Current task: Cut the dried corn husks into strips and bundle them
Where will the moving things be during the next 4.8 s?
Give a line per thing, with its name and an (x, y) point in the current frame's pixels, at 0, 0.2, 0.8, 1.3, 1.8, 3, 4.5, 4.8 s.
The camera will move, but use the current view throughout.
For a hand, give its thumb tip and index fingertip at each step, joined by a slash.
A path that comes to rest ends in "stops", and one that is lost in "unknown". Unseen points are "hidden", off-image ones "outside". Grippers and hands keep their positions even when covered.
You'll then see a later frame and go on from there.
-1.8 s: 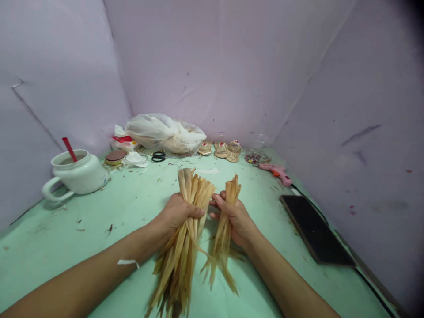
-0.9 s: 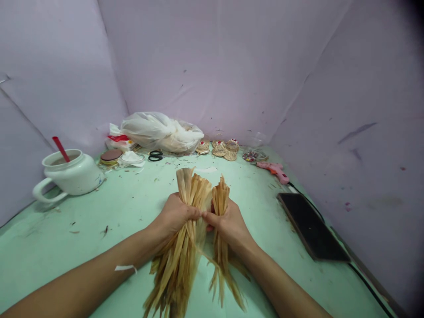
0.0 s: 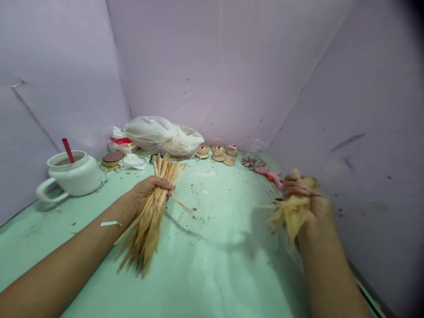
large bunch of dried corn husks: (154, 210) (159, 215) (180, 232) (185, 240) (182, 238) (181, 236) (182, 238) (184, 239)
small bunch of corn husk strips: (293, 210) (286, 213) (229, 239) (228, 234) (229, 233) (229, 238) (221, 240) (219, 239)
right hand: (294, 176)/(299, 179) (277, 180)/(272, 171) (213, 207)/(216, 203) (216, 199)/(219, 201) (218, 198)/(220, 203) (210, 217)/(208, 210) (206, 215)/(213, 209) (208, 216)/(211, 204)

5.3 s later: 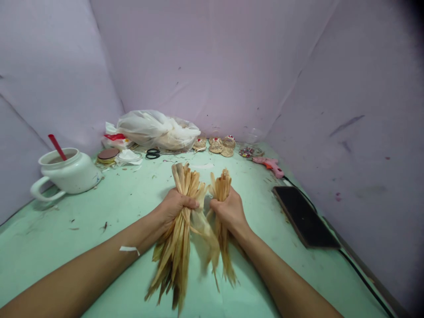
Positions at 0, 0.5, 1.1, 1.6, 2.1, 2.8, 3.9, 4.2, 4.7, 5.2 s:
large bunch of dried corn husks: (181, 230) (172, 220) (182, 229) (182, 232) (167, 213) (176, 225) (176, 221) (175, 221) (168, 220) (180, 228)
small bunch of corn husk strips: (222, 223) (254, 205) (222, 229) (218, 230) (282, 191) (223, 225) (237, 207) (232, 227) (288, 214) (223, 234)
left hand: (201, 206)/(201, 194) (189, 197)/(194, 190) (199, 209)/(206, 195) (200, 211)/(203, 200) (186, 193)/(190, 189) (194, 200)/(197, 198) (194, 199)/(192, 193) (193, 196)/(190, 192) (183, 192)/(182, 191) (197, 203)/(203, 200)
right hand: (215, 200)/(215, 190) (242, 177)/(247, 174) (200, 206)/(207, 202) (204, 209)/(206, 203) (284, 170)/(291, 166) (211, 196)/(210, 188) (232, 186)/(236, 183) (214, 200)/(214, 193) (271, 175)/(263, 167) (207, 201)/(202, 200)

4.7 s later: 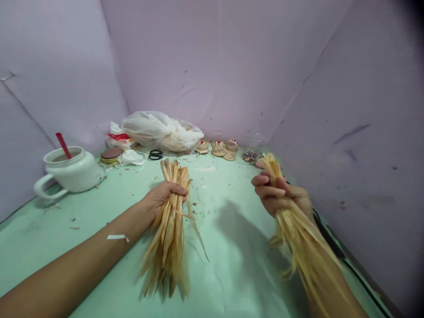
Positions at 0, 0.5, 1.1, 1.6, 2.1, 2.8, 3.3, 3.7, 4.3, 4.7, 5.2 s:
large bunch of dried corn husks: (171, 223) (183, 232) (183, 233) (185, 233) (184, 233) (184, 230) (187, 231) (182, 226) (187, 230) (184, 227) (185, 226)
small bunch of corn husk strips: (295, 223) (227, 240) (229, 238) (228, 233) (227, 237) (231, 233) (228, 233) (239, 228) (227, 233) (231, 239) (234, 245)
left hand: (186, 195)/(185, 194) (200, 206)/(206, 204) (198, 208)/(207, 203) (201, 209)/(208, 200) (198, 211)/(208, 207) (204, 207)/(206, 197) (212, 210)/(211, 199) (197, 202)/(198, 191) (201, 209)/(204, 195) (199, 206)/(203, 194) (196, 204)/(200, 193)
right hand: (278, 182)/(269, 173) (211, 206)/(206, 204) (210, 206)/(220, 206) (208, 209)/(218, 207) (212, 209)/(213, 206) (213, 203)/(217, 200) (212, 203)/(208, 200) (222, 194)/(224, 194) (209, 208)/(215, 204) (207, 220)/(215, 213) (209, 230)/(214, 219)

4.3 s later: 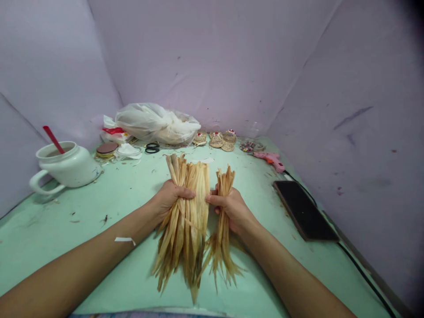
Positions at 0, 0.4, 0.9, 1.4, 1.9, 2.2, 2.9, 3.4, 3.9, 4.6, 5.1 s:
large bunch of dried corn husks: (184, 219) (181, 217) (181, 215) (184, 220) (186, 224) (187, 226) (185, 226) (186, 229) (185, 228) (160, 202) (183, 224)
small bunch of corn husk strips: (223, 221) (227, 226) (230, 231) (229, 222) (226, 222) (223, 224) (219, 226) (218, 227) (216, 229) (221, 230) (225, 230)
left hand: (196, 198)/(200, 185) (195, 196)/(199, 184) (192, 194)/(196, 183) (198, 200)/(202, 181) (204, 197)/(206, 188) (203, 203)/(203, 189) (199, 204)/(201, 190) (202, 206)/(204, 192) (199, 207)/(203, 193) (178, 180)/(178, 174) (201, 197)/(205, 185)
right hand: (205, 198)/(211, 194) (203, 209)/(211, 202) (205, 218)/(211, 208) (204, 200)/(208, 192) (207, 199)/(212, 195) (203, 202)/(208, 196) (199, 203)/(205, 196) (206, 204)/(206, 197) (202, 206)/(202, 189) unknown

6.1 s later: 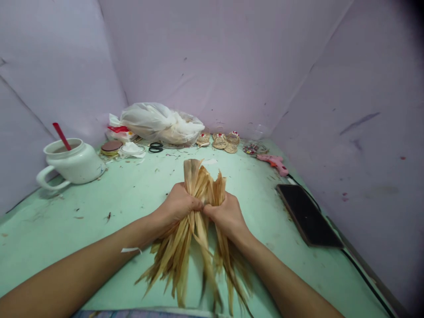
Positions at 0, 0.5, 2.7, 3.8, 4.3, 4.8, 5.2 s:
large bunch of dried corn husks: (185, 228) (169, 207) (170, 209) (183, 222) (185, 225) (184, 227) (157, 198)
small bunch of corn husk strips: (223, 234) (274, 206) (290, 207) (227, 233) (227, 232) (226, 233) (286, 204)
left hand: (203, 209)/(205, 197) (189, 190)/(187, 181) (189, 190)/(189, 183) (201, 203)/(206, 191) (204, 207)/(207, 194) (200, 207)/(203, 198) (175, 181)/(173, 178)
right hand: (208, 207)/(210, 203) (264, 175)/(267, 170) (282, 175)/(279, 166) (202, 204)/(211, 202) (203, 204)/(209, 200) (212, 203)/(213, 198) (277, 173)/(280, 168)

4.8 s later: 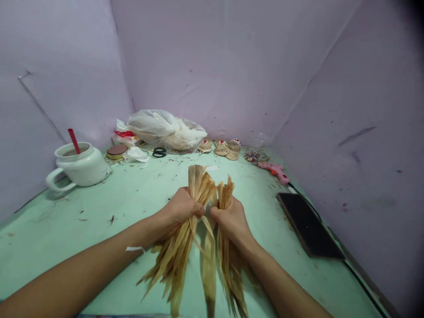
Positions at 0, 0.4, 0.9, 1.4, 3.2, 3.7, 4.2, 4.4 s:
large bunch of dried corn husks: (185, 232) (160, 202) (184, 227) (183, 226) hidden (186, 226) stops
small bunch of corn husk strips: (227, 240) (287, 213) (221, 239) (228, 236) (223, 239) (227, 238) stops
left hand: (202, 213)/(205, 204) (178, 186)/(176, 183) (206, 205)/(207, 195) (200, 204)/(204, 202) unknown
right hand: (213, 210)/(214, 204) (278, 182)/(280, 177) (208, 208)/(204, 205) (216, 207)/(216, 199) (206, 212)/(208, 205) (217, 209)/(212, 198) (218, 208)/(212, 205) (212, 209)/(210, 206)

